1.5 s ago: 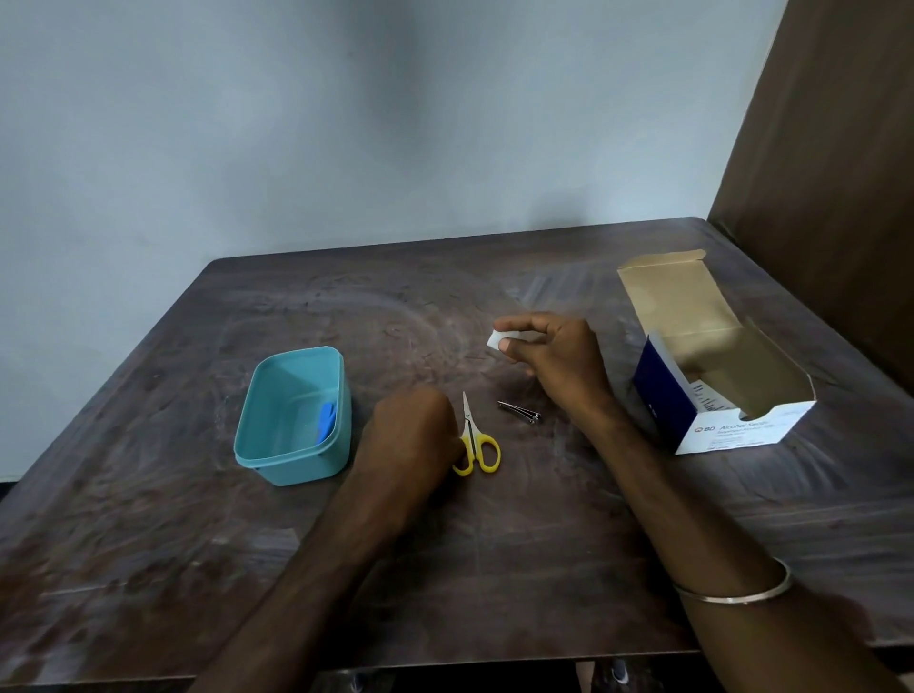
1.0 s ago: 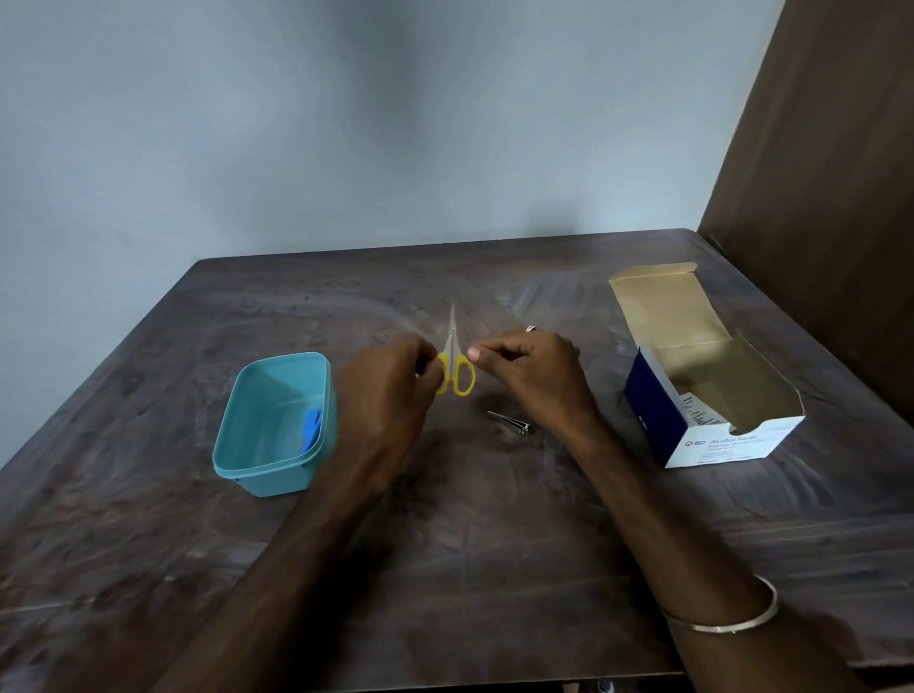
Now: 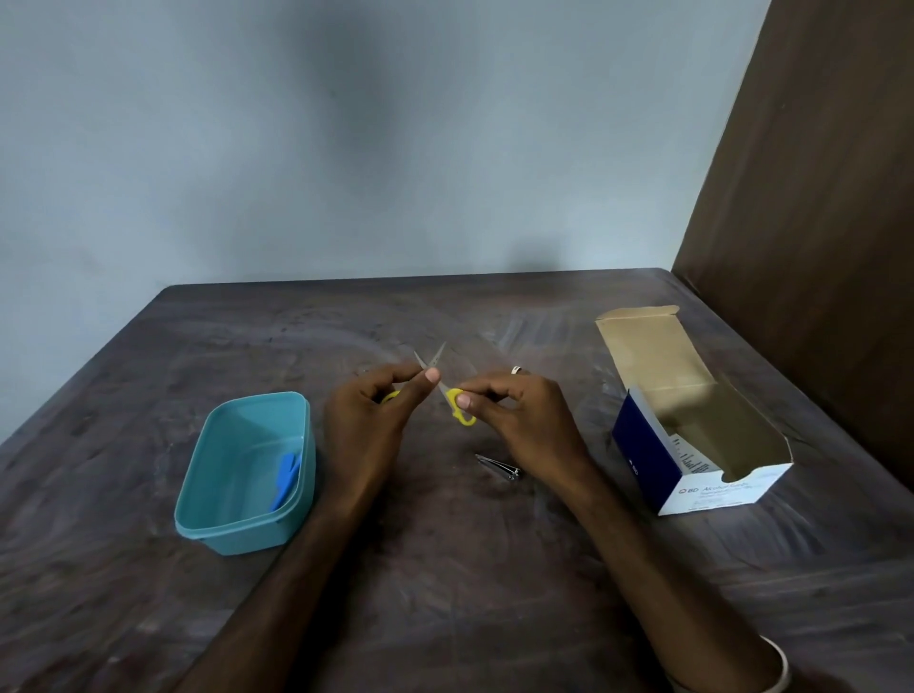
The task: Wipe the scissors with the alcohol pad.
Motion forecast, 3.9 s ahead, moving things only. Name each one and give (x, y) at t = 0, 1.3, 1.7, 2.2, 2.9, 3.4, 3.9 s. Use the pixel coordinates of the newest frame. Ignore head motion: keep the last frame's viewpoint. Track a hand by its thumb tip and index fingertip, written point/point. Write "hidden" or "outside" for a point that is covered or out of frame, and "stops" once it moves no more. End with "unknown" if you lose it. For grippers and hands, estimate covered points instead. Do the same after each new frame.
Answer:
yellow-handled scissors: (440, 386) (466, 413) (461, 417) (462, 417) (460, 420) (462, 420) (466, 414)
left hand: (431, 369)/(431, 372) (448, 394)/(464, 396) (444, 396)/(459, 400) (446, 397)/(461, 398) (441, 399)/(452, 409) (449, 399)/(455, 403) (454, 411)/(466, 379)
right hand: (460, 396)/(453, 395) (463, 385)/(472, 370) (464, 387)/(462, 383) (471, 377)/(466, 380) (466, 384)/(463, 385) (465, 388)/(464, 386) (476, 376)/(473, 383)

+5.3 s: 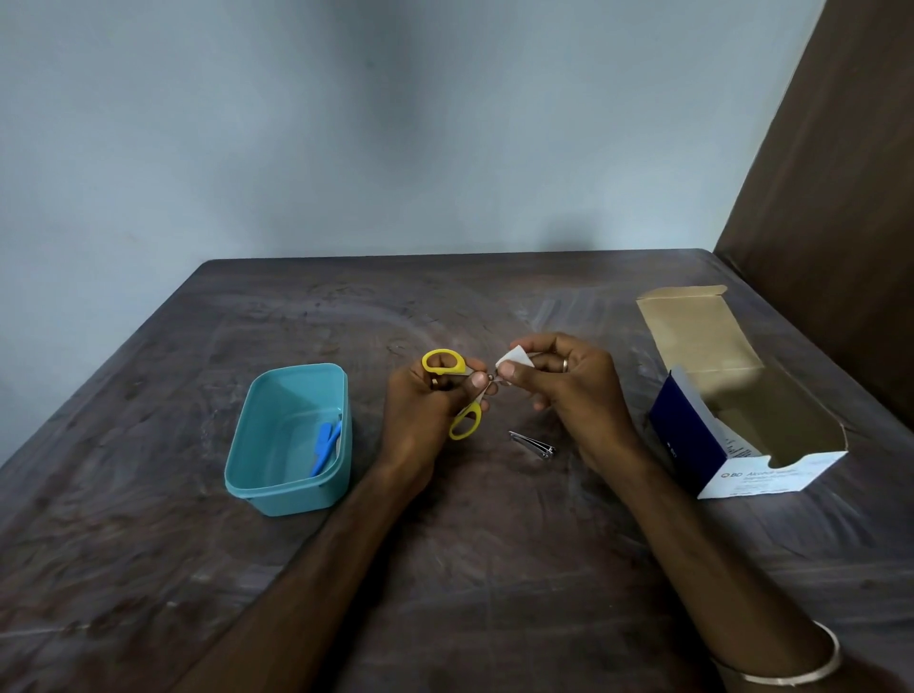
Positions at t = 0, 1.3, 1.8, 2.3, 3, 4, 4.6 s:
yellow-handled scissors: (467, 383) (459, 375) (458, 375) (460, 377) (473, 385) (485, 367) (478, 365)
white alcohol pad: (514, 360) (510, 360) (500, 360) (499, 362) (504, 361) (504, 363) (498, 374)
left hand: (478, 379)/(482, 372) (468, 369)/(467, 360) (467, 368)/(468, 360) (469, 371)/(469, 363) (484, 376)/(487, 369) (474, 355)/(485, 358) (471, 352)/(480, 351)
right hand: (505, 363)/(514, 350) (503, 356)/(504, 362) (500, 359)/(506, 359) (499, 360)/(515, 363) (500, 360)/(512, 369) (496, 365)/(498, 370) (492, 376)/(503, 366)

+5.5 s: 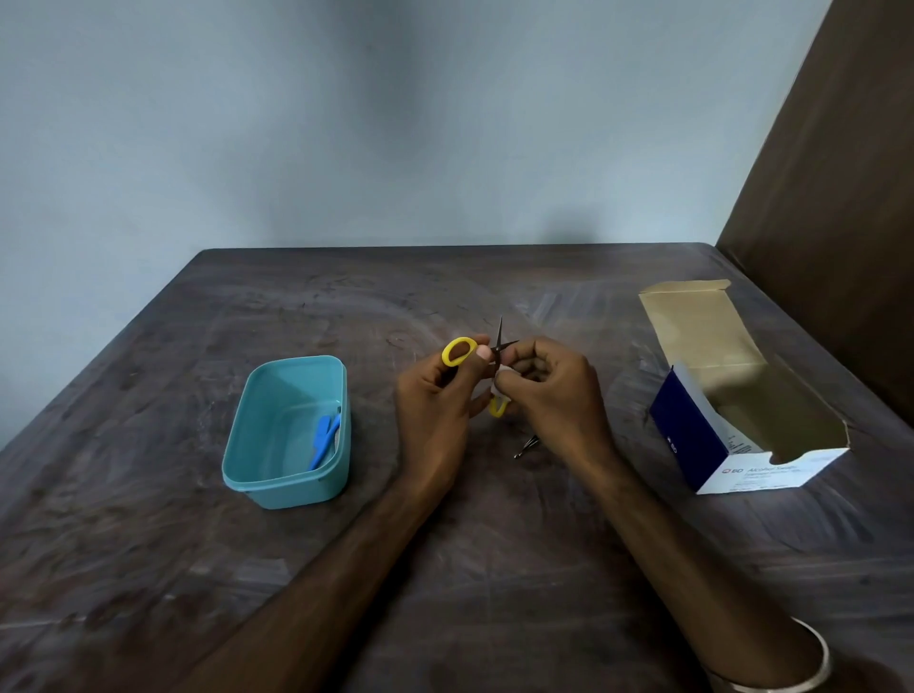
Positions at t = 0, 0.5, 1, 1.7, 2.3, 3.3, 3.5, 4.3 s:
yellow-handled scissors: (488, 357) (488, 355) (485, 352) (486, 349) (496, 349) (491, 354) (489, 353) (496, 388)
white alcohol pad: (503, 374) (506, 381) (504, 381) (502, 360) (516, 347) (499, 369) (497, 369) (521, 343)
left hand: (481, 353)/(488, 342) (481, 354)/(486, 340) (478, 350)/(483, 340) (467, 350)/(451, 322) (494, 363)/(504, 359) (515, 390)/(515, 378) (516, 391)/(514, 375) (476, 357)/(479, 368)
right hand: (500, 377)/(499, 363) (495, 389)/(500, 366) (494, 388)/(498, 364) (502, 358)/(504, 352) (518, 344)/(515, 343) (503, 369)/(509, 362) (501, 366)/(508, 366) (527, 343)/(534, 335)

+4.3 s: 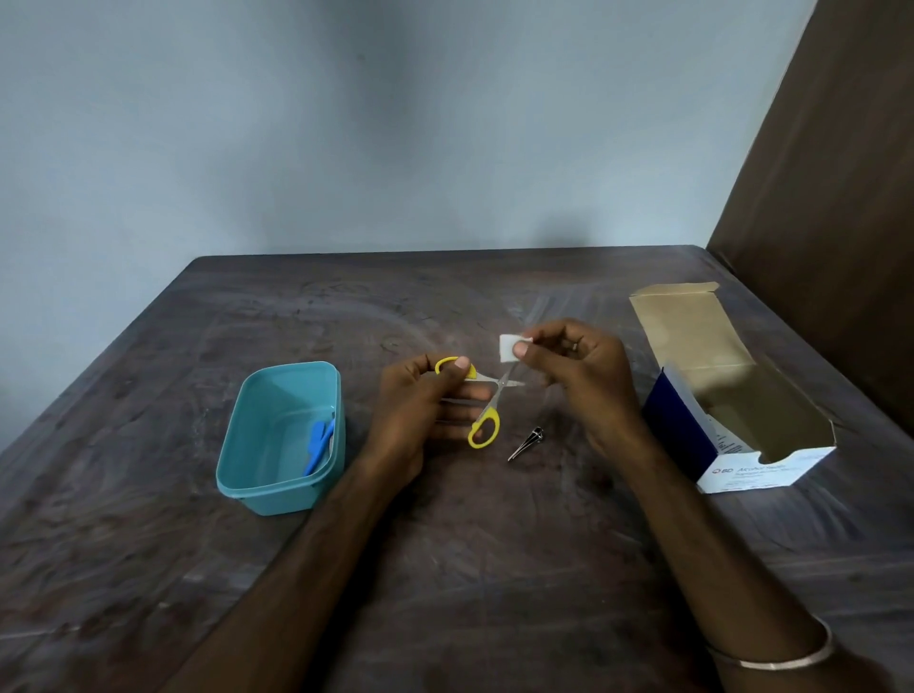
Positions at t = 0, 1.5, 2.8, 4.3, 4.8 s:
yellow-handled scissors: (488, 391) (476, 355) (460, 349) (480, 333) (473, 353)
white alcohol pad: (513, 347) (499, 381) (496, 357) (521, 352) (492, 376)
left hand: (468, 361)/(472, 372) (459, 349)/(458, 349) (426, 331)/(429, 339) (476, 365)/(457, 305) (460, 364)/(475, 339)
right hand: (518, 347)/(525, 339) (490, 381)/(492, 374) (501, 357)/(501, 352) (527, 342)/(522, 330) (501, 374)/(494, 363)

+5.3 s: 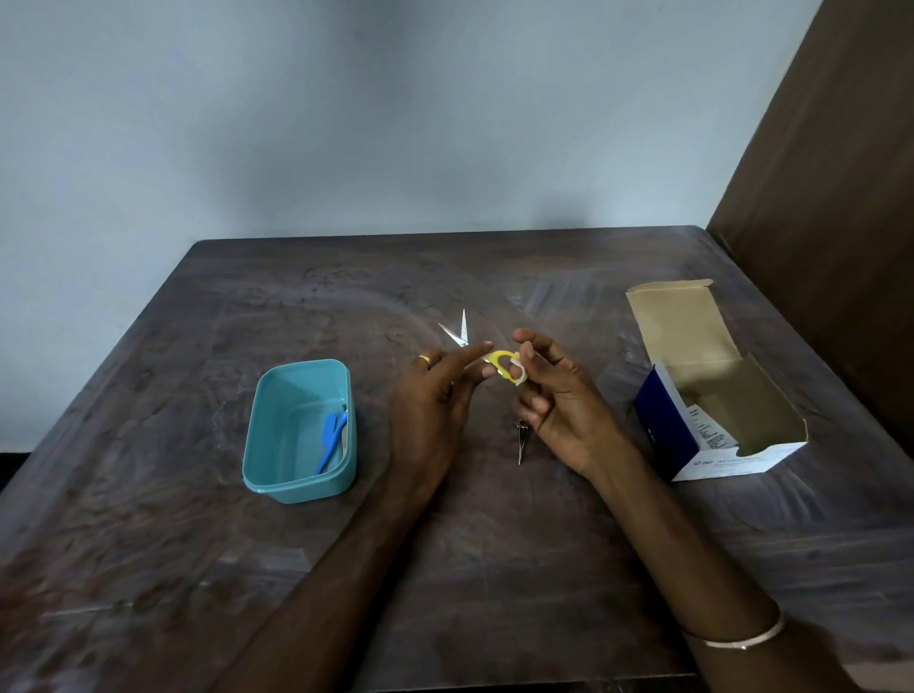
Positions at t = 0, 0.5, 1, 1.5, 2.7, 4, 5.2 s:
white alcohol pad: (517, 367) (514, 336) (493, 340) (492, 337) (502, 366) (493, 386) (518, 350)
left hand: (486, 363)/(486, 337) (490, 345)/(492, 331) (487, 354)/(493, 351) (480, 352)/(484, 349) (470, 354)/(473, 351) (463, 360)/(474, 353) (489, 361)/(489, 379)
right hand: (521, 350)/(511, 338) (517, 350)/(525, 310) (507, 356)/(525, 304) (505, 355)/(530, 315) (512, 376)/(505, 357) (493, 372)/(493, 344) (523, 344)/(519, 311)

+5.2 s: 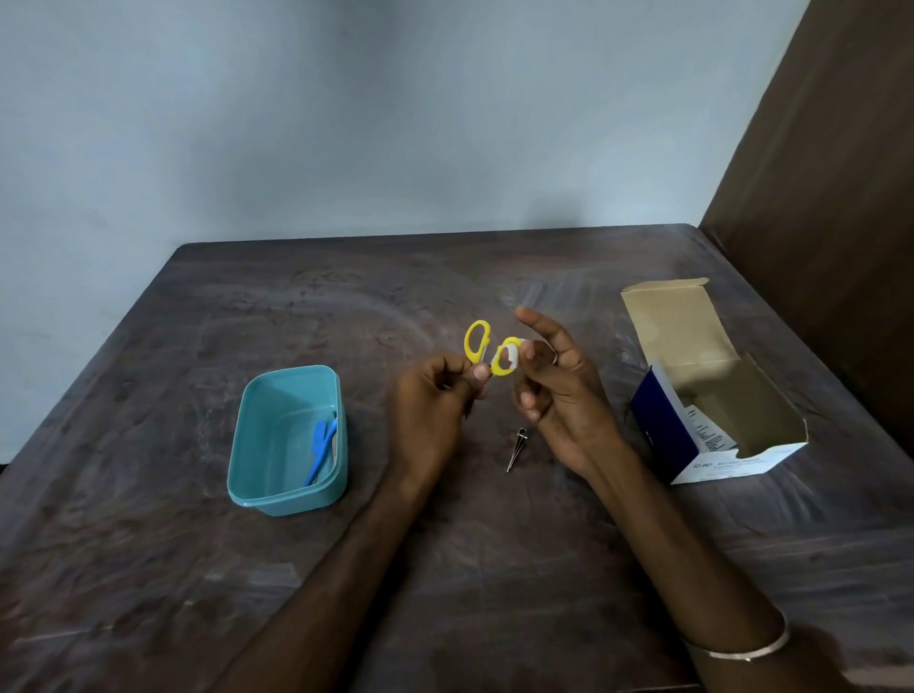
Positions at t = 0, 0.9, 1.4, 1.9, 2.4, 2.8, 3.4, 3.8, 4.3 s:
yellow-handled scissors: (487, 357) (465, 353) (478, 353) (483, 356) (460, 357) (455, 351) stops
white alcohol pad: (513, 353) (515, 342) (492, 375) (494, 381) (496, 377) (487, 382) (492, 391) (491, 390) (499, 387)
left hand: (483, 365)/(483, 383) (471, 362)/(471, 372) (473, 373)/(477, 370) (483, 367)/(483, 366) (456, 347)/(459, 358) (451, 347)/(455, 357) stops
right hand: (517, 347)/(512, 313) (516, 346)/(519, 328) (487, 368)/(496, 364) (490, 362)/(485, 367) (492, 373)/(490, 360) (481, 384)/(482, 376) (484, 396)/(480, 379) (486, 396)/(482, 380) (491, 390)/(478, 373)

